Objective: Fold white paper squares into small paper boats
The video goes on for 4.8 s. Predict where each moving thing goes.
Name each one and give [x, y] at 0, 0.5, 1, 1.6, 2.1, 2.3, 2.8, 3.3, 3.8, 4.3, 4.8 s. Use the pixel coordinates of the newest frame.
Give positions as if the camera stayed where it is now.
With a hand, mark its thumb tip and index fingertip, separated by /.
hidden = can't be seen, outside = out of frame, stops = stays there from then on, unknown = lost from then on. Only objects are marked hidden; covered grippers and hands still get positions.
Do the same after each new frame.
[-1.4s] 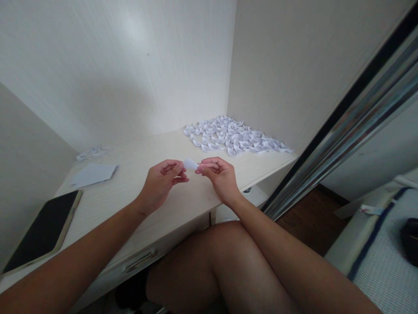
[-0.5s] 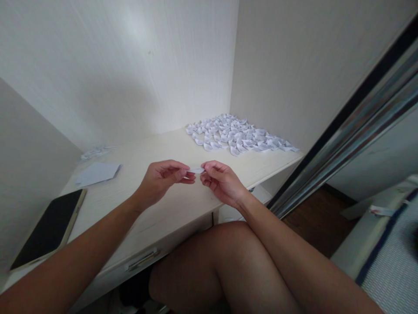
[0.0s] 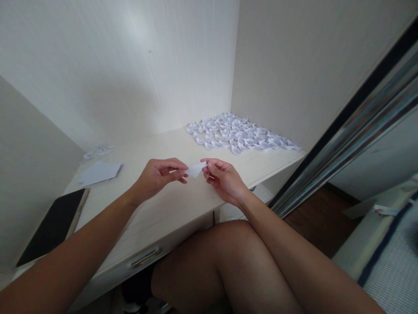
small folded white paper: [195, 169] [197, 171] [195, 178] [197, 176] [194, 178] [195, 181] [194, 190] [195, 186] [199, 179] [199, 177] [194, 177]
left hand: [186, 173]/[189, 170] [188, 177]/[189, 173] [189, 182]/[192, 174] [192, 174]/[193, 174] [192, 175]/[192, 176] [192, 180]/[189, 180] [189, 190]/[184, 190] [188, 178]/[190, 183] [191, 171]/[192, 178] [190, 168]/[188, 178] [189, 168]/[184, 177]
right hand: [206, 162]/[202, 161] [205, 165]/[203, 161] [202, 171]/[203, 169] [200, 172]/[204, 171] [200, 176]/[195, 177] [200, 178]/[196, 179] [198, 189]/[195, 189] [204, 185]/[204, 192] [206, 176]/[204, 183] [206, 172]/[209, 181] [202, 175]/[201, 176]

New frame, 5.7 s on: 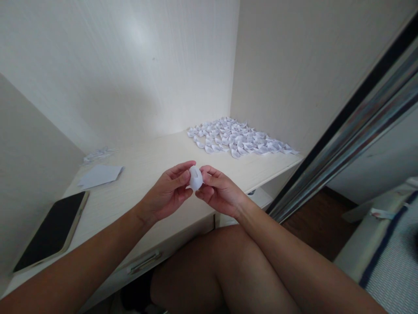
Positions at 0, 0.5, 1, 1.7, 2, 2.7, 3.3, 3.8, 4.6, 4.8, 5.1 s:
left hand: [191, 173]/[193, 165] [196, 171]/[198, 175] [196, 170]/[202, 174] [195, 174]/[200, 185] [194, 173]/[198, 184] [196, 170]/[192, 170] [200, 178]/[197, 170] [200, 177]/[196, 170] [201, 181]/[198, 171] [201, 182]/[199, 173] [200, 183]/[200, 175]
right hand: [202, 173]/[201, 174] [201, 170]/[206, 176] [201, 171]/[203, 172] [199, 176]/[199, 172] [197, 177]/[198, 173] [198, 174]/[200, 175] [199, 176]/[199, 178] [198, 175]/[201, 181] [201, 176]/[202, 180] [198, 177]/[199, 181] [197, 179]/[199, 183]

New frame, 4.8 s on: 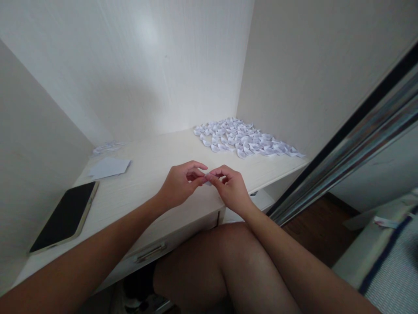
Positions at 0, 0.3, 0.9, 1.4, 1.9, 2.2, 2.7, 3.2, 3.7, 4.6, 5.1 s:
small folded white paper: [208, 179] [207, 179] [207, 180] [210, 176] [206, 175] [206, 179] [207, 171] stops
left hand: [209, 179]/[207, 170] [209, 180]/[208, 173] [211, 181]/[206, 174] [213, 182]/[207, 171] [209, 174]/[206, 173] [207, 173]/[206, 168] [208, 171]/[202, 165] [206, 171]/[202, 166] [205, 177]/[206, 169] stops
right hand: [207, 174]/[207, 178] [205, 176]/[207, 180] [207, 176]/[211, 181] [210, 172]/[214, 178] [205, 179]/[207, 186] [204, 180]/[206, 190] [208, 174]/[208, 175] [207, 179]/[207, 172] [209, 178]/[208, 171] [209, 176]/[205, 176] [208, 175]/[210, 177]

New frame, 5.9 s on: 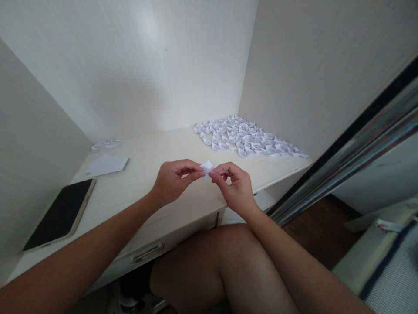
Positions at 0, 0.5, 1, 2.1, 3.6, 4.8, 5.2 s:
small folded white paper: [207, 168] [205, 168] [205, 169] [206, 171] [203, 174] [196, 162] [196, 163]
left hand: [206, 173]/[203, 171] [204, 170]/[200, 171] [204, 171]/[201, 164] [208, 172]/[202, 166] [204, 179]/[204, 171] [197, 162]/[198, 164] [197, 163]/[198, 164]
right hand: [209, 172]/[212, 174] [209, 170]/[211, 173] [210, 171]/[211, 173] [206, 173]/[208, 170] [204, 176]/[204, 171] [198, 160]/[197, 164] [197, 161]/[196, 165]

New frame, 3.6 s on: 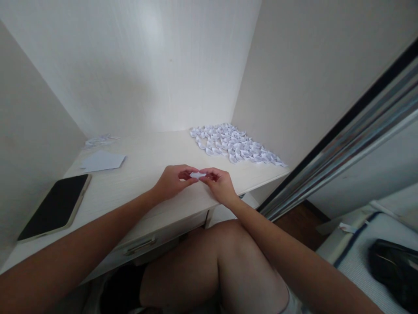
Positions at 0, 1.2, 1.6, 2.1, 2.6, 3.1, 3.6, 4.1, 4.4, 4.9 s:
small folded white paper: [197, 175] [193, 165] [192, 166] [193, 168] [193, 163] [193, 160] [192, 157] [190, 160] [190, 165] [190, 168]
left hand: [199, 180]/[198, 172] [193, 165]/[194, 166] [193, 165]/[194, 166] [192, 165]/[194, 167] [193, 166]/[194, 159] [189, 159]/[190, 156] [187, 156]/[188, 155] [186, 160]/[188, 157] [188, 164]/[190, 161] [188, 171]/[189, 169]
right hand: [199, 177]/[198, 173] [194, 163]/[193, 166] [194, 163]/[192, 167] [194, 164]/[194, 168] [196, 160]/[196, 163] [197, 159]/[195, 156] [195, 157]/[194, 158] [195, 159]/[196, 158] [194, 162]/[195, 160] [193, 167]/[192, 164]

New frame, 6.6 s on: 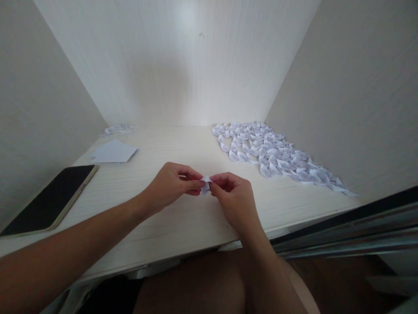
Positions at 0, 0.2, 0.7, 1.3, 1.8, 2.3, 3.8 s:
small folded white paper: [206, 184] [206, 183] [207, 185] [206, 183] [203, 185] [204, 184] [216, 197]
left hand: [212, 186]/[205, 181] [213, 185]/[206, 181] [211, 186]/[205, 185] [206, 180]/[201, 189] [203, 184]/[197, 196] [206, 186]/[198, 200] [213, 201]/[219, 194]
right hand: [207, 182]/[208, 181] [210, 181]/[209, 179] [211, 181]/[209, 181] [210, 183]/[206, 180] [207, 184]/[201, 184] [209, 187]/[204, 192] [221, 194]/[216, 187]

